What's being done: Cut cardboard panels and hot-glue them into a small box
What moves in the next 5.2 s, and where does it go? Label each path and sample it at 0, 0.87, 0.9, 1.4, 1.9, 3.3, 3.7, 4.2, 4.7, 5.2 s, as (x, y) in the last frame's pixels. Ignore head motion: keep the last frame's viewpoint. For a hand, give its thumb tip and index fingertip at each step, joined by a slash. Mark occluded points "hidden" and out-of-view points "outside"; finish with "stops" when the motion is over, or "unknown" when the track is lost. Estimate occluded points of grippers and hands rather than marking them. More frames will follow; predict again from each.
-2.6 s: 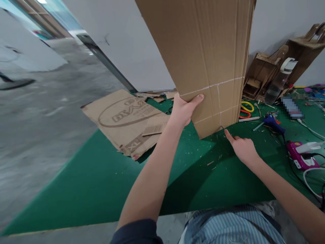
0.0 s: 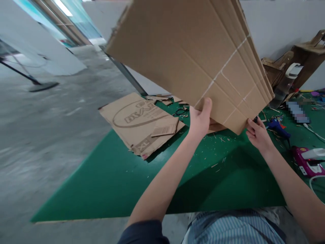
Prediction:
cardboard sheet with white marked lines: (196, 58) (205, 103) (205, 103) (213, 116) (203, 117) (199, 126) stops
thin black utility knife: (255, 120) (259, 121) (259, 120) (260, 119) (266, 113) (232, 99) (231, 97) (233, 103) (232, 98) (233, 105)
left hand: (209, 98)/(208, 91) (216, 129)/(216, 124) (216, 129)/(216, 124) (212, 121)/(211, 104) (203, 104)/(195, 102) (219, 99)/(215, 98) (219, 98)/(215, 103) stops
right hand: (248, 121)/(254, 120) (248, 123)/(253, 124) (248, 123)/(253, 123) (249, 122)/(252, 119) (260, 119)/(263, 106) (238, 115)/(235, 98) (239, 115)/(236, 96) (241, 123)/(237, 102) (242, 120)/(235, 97) (241, 127)/(237, 105)

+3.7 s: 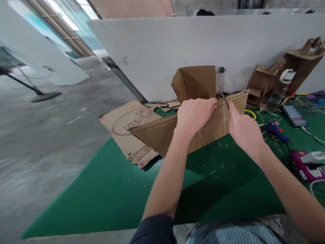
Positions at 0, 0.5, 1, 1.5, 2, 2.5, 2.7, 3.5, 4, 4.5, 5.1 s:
thin black utility knife: (227, 104) (229, 109) (227, 104) (229, 110) (227, 105) (229, 111) (230, 111) (227, 107) (230, 115) (230, 111) (230, 117)
right hand: (235, 120)/(231, 102) (237, 128)/(233, 108) (238, 125)/(231, 103) (238, 133)/(233, 111) (237, 125)/(232, 105) (238, 132)/(233, 111) (238, 132)/(233, 110) (235, 125)/(230, 105) (235, 131)/(234, 113) (231, 117)/(234, 122) (231, 126)/(234, 128)

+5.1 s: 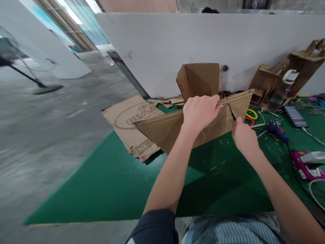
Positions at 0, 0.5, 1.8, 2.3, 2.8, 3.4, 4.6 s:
thin black utility knife: (233, 115) (233, 114) (234, 121) (232, 116) (232, 116) (234, 121) (232, 117)
right hand: (234, 123)/(236, 125) (234, 122)/(236, 126) (235, 130)/(238, 132) (235, 124)/(237, 126) (233, 122)/(236, 124) (237, 129)/(239, 130) (233, 125)/(235, 127)

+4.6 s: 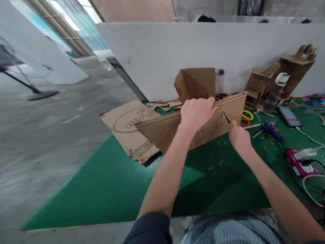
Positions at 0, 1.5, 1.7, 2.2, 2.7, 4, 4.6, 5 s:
thin black utility knife: (227, 119) (227, 120) (228, 122) (229, 126) (228, 123) (228, 128) stops
right hand: (229, 126)/(231, 128) (228, 127)/(231, 128) (230, 130)/(232, 132) (231, 133)/(233, 135) (229, 129)/(232, 132) (229, 134)/(231, 136) stops

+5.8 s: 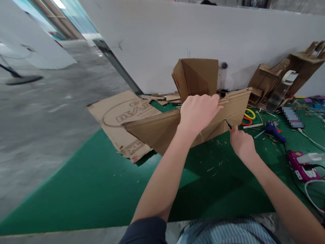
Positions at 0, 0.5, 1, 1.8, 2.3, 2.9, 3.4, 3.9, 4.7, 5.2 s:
cardboard sheet with white marked lines: (198, 135) (198, 134) (198, 135) (200, 138) (184, 133) (183, 134) (183, 134) (182, 135) stops
left hand: (221, 107)/(213, 105) (220, 106)/(212, 103) (221, 106)/(213, 104) (222, 108)/(214, 106) (196, 116)/(180, 107) (195, 116)/(179, 115) (195, 116)/(179, 115) (197, 118)/(178, 117) (195, 116)/(179, 115) (195, 116)/(178, 112)

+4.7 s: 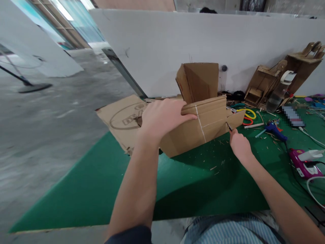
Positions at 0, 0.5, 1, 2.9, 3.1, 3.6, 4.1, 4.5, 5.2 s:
thin black utility knife: (230, 129) (228, 126) (228, 126) (226, 126) (227, 126) (224, 122) (225, 124) (226, 126) (226, 127)
right hand: (231, 134)/(233, 136) (230, 131)/(232, 133) (228, 130)/(231, 133) (229, 130)/(231, 133) (229, 131)/(232, 134) (225, 123)/(228, 126) (226, 127)/(229, 129) (228, 130)/(231, 133) (228, 131)/(231, 134)

